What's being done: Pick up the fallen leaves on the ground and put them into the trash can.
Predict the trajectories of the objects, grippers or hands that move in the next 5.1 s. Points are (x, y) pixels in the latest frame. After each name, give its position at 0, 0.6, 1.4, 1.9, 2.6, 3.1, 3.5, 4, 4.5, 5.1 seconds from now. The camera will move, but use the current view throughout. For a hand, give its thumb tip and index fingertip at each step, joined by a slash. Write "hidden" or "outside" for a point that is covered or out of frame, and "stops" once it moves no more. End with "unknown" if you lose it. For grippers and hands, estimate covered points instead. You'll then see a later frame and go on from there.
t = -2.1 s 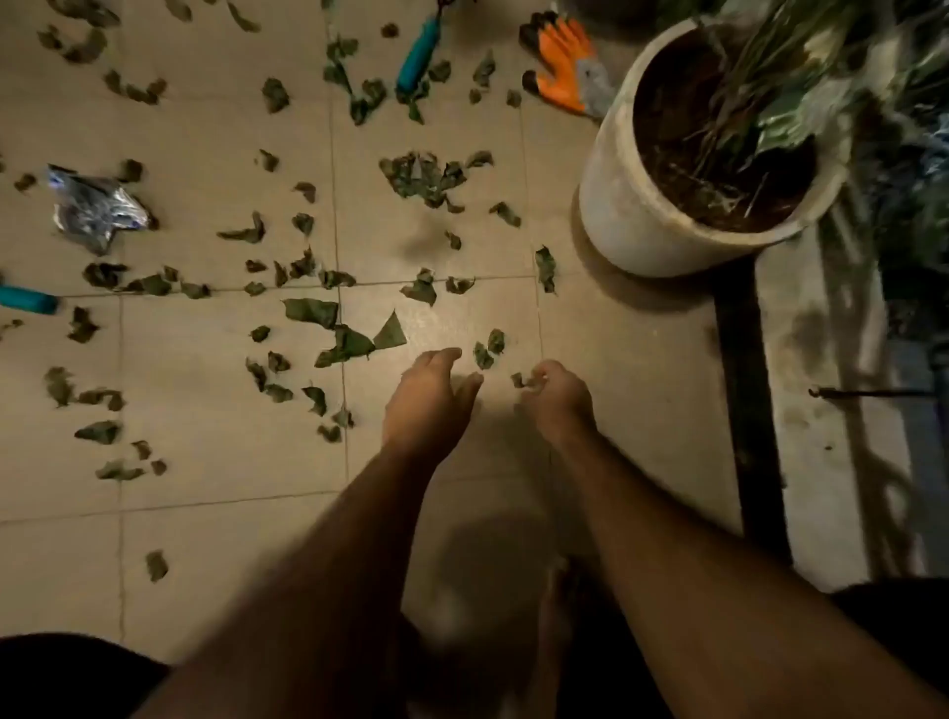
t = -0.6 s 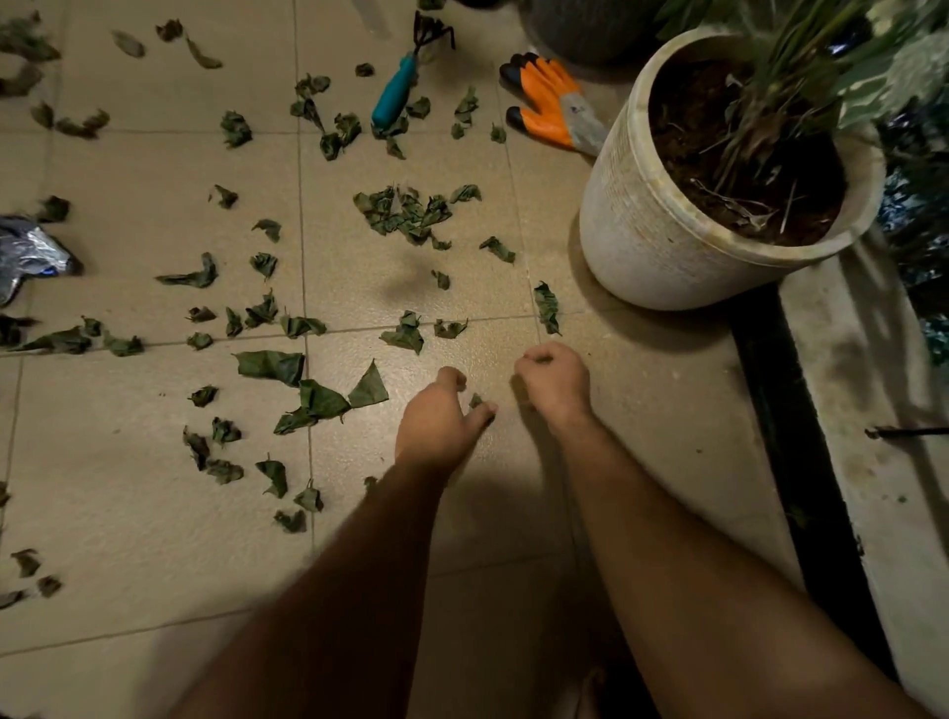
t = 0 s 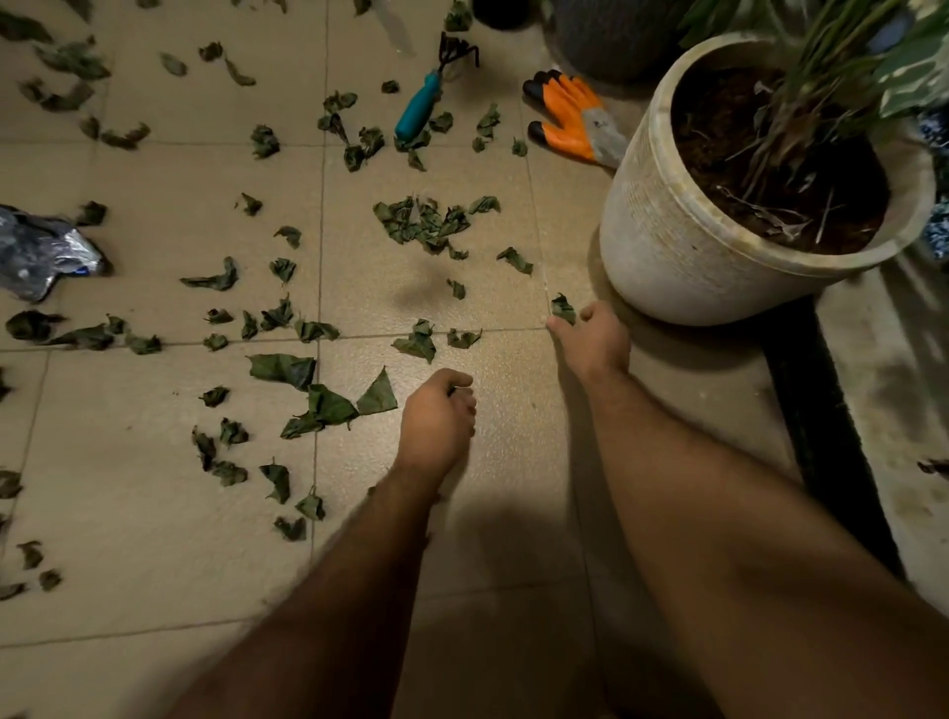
bunch of green leaves: (460, 391) (422, 338) (392, 338) (433, 430) (321, 542) (359, 501) (351, 558) (346, 536) (236, 583) (253, 527)
bunch of green leaves: (564, 310) (504, 363) (494, 317) (466, 339) (466, 466) (429, 490) (446, 492) (424, 482) (384, 507) (393, 490)
left hand: (455, 392)/(471, 388) (439, 353)/(410, 311) (407, 339)/(407, 331) (441, 426)/(427, 427) (341, 527)/(344, 536) (366, 494)/(359, 506) (366, 547)/(351, 528) (355, 536)/(349, 535) (237, 539)/(277, 568) (274, 522)/(263, 527)
right hand: (552, 317)/(580, 318) (510, 342)/(494, 325) (485, 332)/(487, 327) (449, 345)/(469, 340) (433, 433)/(445, 455) (413, 511)/(426, 489) (440, 481)/(436, 486) (394, 456)/(401, 468) (358, 526)/(377, 518) (370, 477)/(367, 474)

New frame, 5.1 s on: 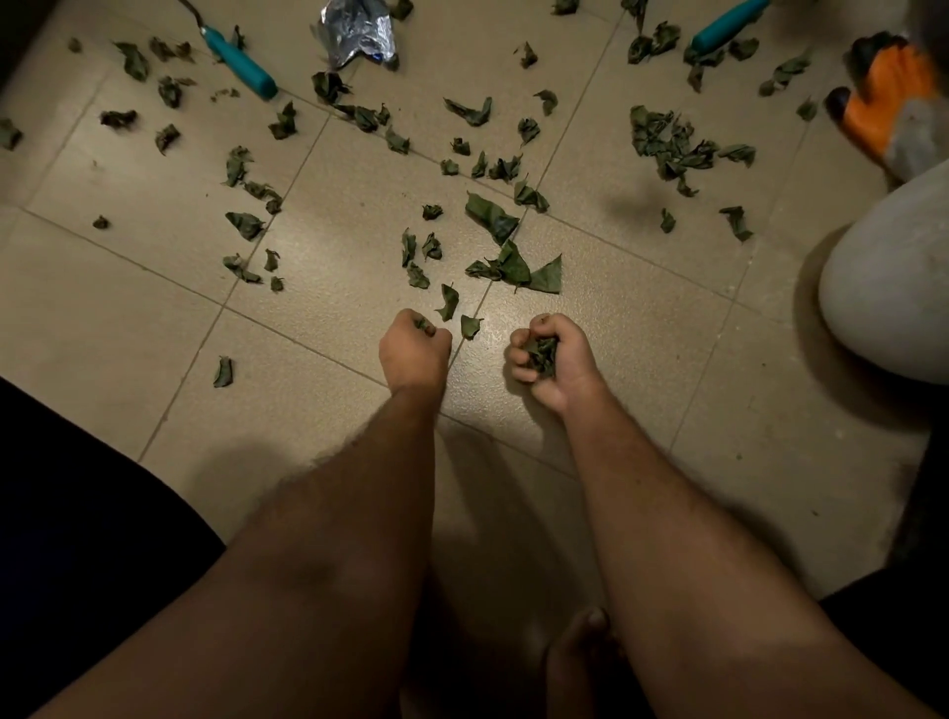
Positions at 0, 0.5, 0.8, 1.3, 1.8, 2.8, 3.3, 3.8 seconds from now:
bunch of green leaves: (424, 325) (387, 303) (432, 296) (425, 284) (471, 266) (389, 286) (378, 293) (404, 246)
bunch of green leaves: (543, 354) (471, 319) (529, 323) (543, 276) (585, 310) (518, 295) (457, 238) (474, 267)
left hand: (438, 330)/(430, 329) (405, 303)/(410, 300) (470, 301)/(431, 294) (440, 287)/(431, 270) (505, 262)/(464, 251) (417, 275)/(399, 281) (396, 292)/(389, 286) (430, 251)/(398, 233)
right hand: (528, 335)/(532, 331) (456, 328)/(473, 319) (528, 305)/(526, 305) (525, 282)/(539, 257) (571, 306)/(574, 308) (512, 282)/(515, 290) (438, 238)/(451, 231) (471, 245)/(470, 245)

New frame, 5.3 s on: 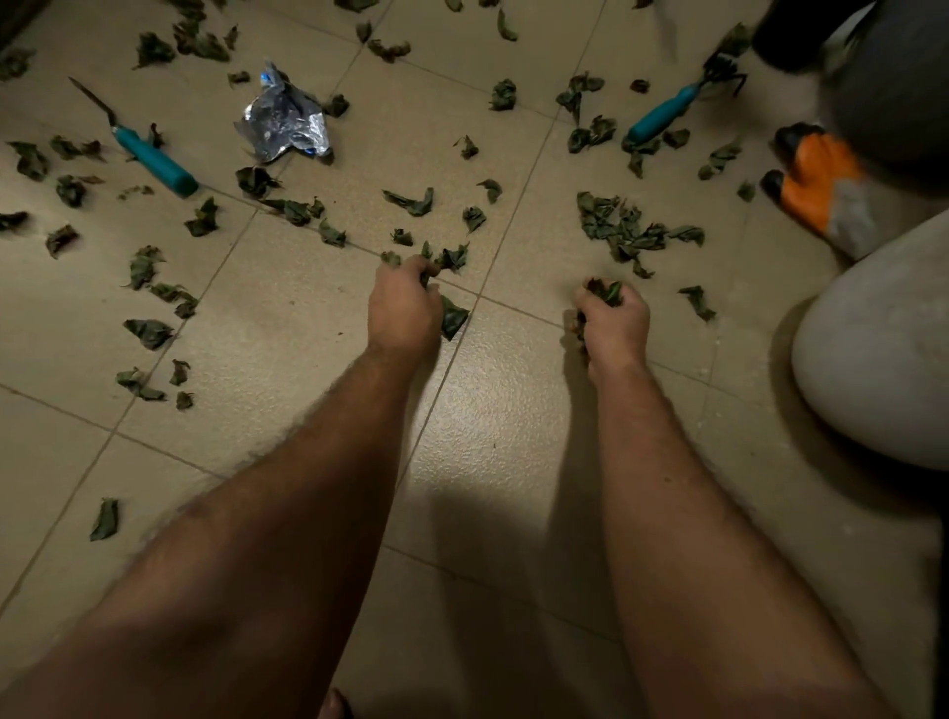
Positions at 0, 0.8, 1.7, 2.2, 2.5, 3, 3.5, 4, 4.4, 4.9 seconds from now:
bunch of green leaves: (427, 276) (495, 304) (387, 296) (369, 257) (397, 267) (413, 248) (371, 259) (410, 244) (403, 283) (357, 379)
bunch of green leaves: (596, 304) (668, 293) (531, 261) (453, 262) (480, 256) (461, 264) (498, 219) (493, 243) (487, 277) (530, 339)
left hand: (432, 283)/(429, 261) (513, 303)/(508, 303) (409, 291)/(406, 283) (389, 258)/(363, 223) (400, 268)/(388, 263) (421, 256)/(408, 242) (378, 257)/(370, 251) (411, 245)/(400, 240) (407, 245)/(416, 237) (257, 254)/(253, 224)
right hand: (581, 295)/(584, 288) (659, 301)/(665, 303) (512, 266)/(521, 266) (442, 263)/(445, 262) (457, 259)/(465, 265) (442, 267)/(450, 274) (482, 223)/(487, 206) (473, 243)/(476, 243) (482, 247)/(489, 246) (511, 219)/(547, 197)

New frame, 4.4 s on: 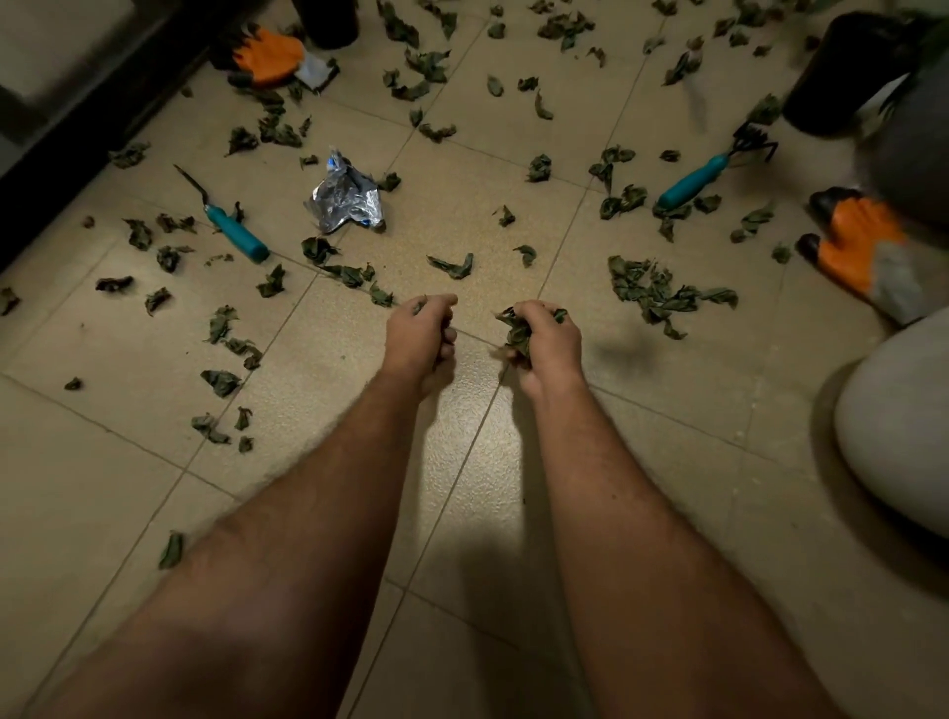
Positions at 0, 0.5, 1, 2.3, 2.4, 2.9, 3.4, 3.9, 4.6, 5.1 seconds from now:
bunch of green leaves: (440, 335) (395, 435) outside outside outside outside outside outside hidden hidden
bunch of green leaves: (519, 334) (552, 412) hidden outside outside outside outside outside hidden hidden
bunch of crumpled leaves: hidden hidden hidden hidden hidden hidden hidden hidden outside (35, 383)
left hand: (445, 309)/(453, 302) (323, 358)/(322, 339) unknown
right hand: (514, 312)/(520, 312) (527, 338)/(554, 330) unknown

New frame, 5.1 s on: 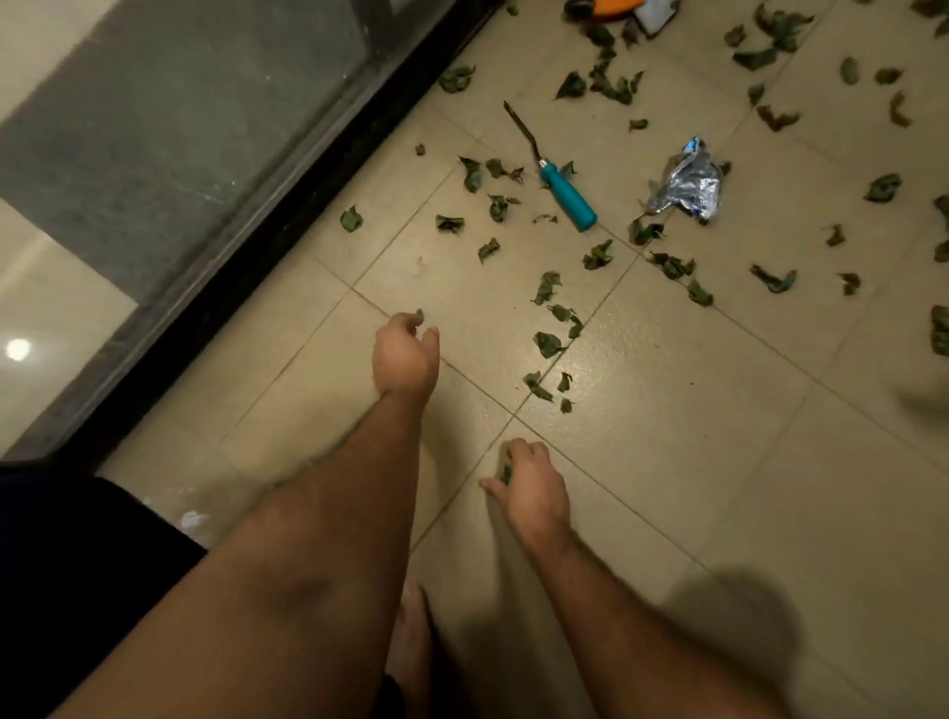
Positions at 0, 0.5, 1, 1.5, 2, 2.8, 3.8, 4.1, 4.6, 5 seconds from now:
bunch of crumpled leaves: (417, 317) (433, 309) (539, 390) (526, 383) (521, 358) (512, 317) (505, 298) (477, 304) (548, 294) (523, 284)
bunch of crumpled leaves: (507, 471) (554, 419) (570, 399) (607, 400) (569, 378) (587, 326) (592, 314) (555, 281) (621, 292) (626, 275)
left hand: (431, 327)/(420, 321) (422, 315)/(430, 306) (532, 360)/(530, 360) (522, 364)/(522, 372) (519, 310)/(522, 333) (506, 301)/(512, 300) (497, 284)/(506, 287) (475, 285)/(483, 283) (559, 298)/(544, 273) (535, 283)/(527, 285)
right hand: (490, 476)/(505, 455) (551, 413)/(544, 412) (557, 400)/(574, 396) (595, 386)/(604, 386) (552, 376)/(571, 386) (592, 324)/(587, 324) (586, 290)/(580, 291) (538, 278)/(562, 272) (622, 272)/(621, 275) (621, 254)/(623, 256)

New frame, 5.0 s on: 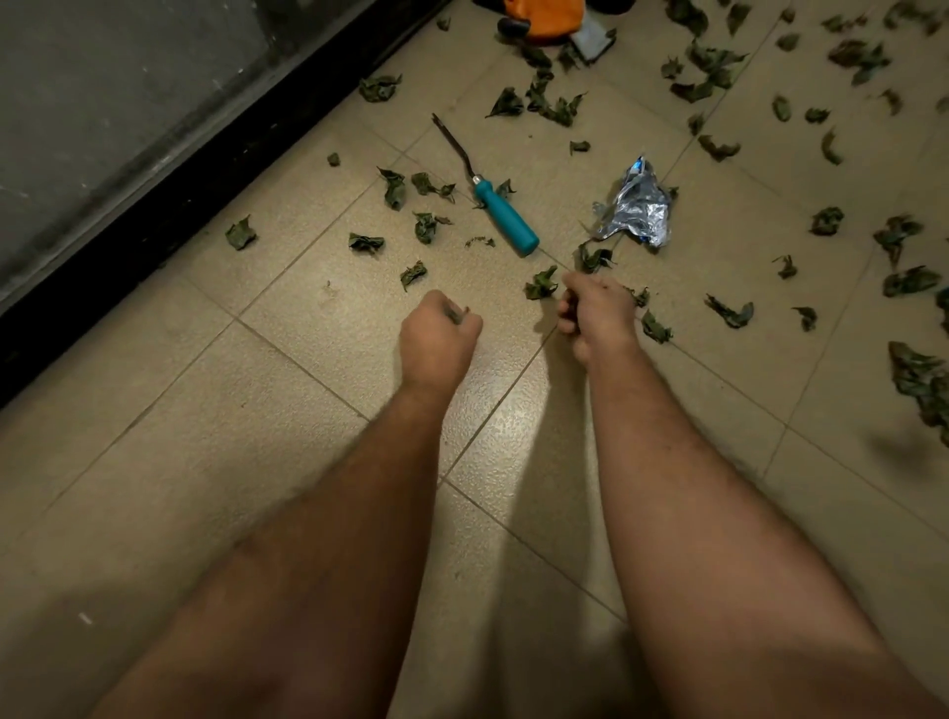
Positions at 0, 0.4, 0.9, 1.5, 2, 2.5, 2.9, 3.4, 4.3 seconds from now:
bunch of crumpled leaves: (454, 314) (375, 296) (410, 272) (283, 286) (340, 232) (313, 236) (265, 270) (200, 255) (226, 271)
bunch of crumpled leaves: (574, 304) (538, 286) (505, 300) (481, 244) (493, 278) (472, 266) (450, 210) (448, 255) (401, 183)
left hand: (468, 313)/(459, 316) (399, 291)/(397, 287) (416, 274)/(407, 271) (311, 281)/(309, 271) (368, 229)/(346, 220) (335, 234)/(331, 223) (276, 265)/(273, 243) (233, 236)/(221, 241) (246, 264)/(243, 249)
right hand: (568, 280)/(570, 282) (521, 285)/(531, 295) (509, 246)/(485, 270) (481, 240)/(480, 236) (485, 257)/(489, 261) (455, 238)/(468, 237) (424, 207)/(438, 211) (442, 221)/(439, 229) (397, 176)/(404, 150)

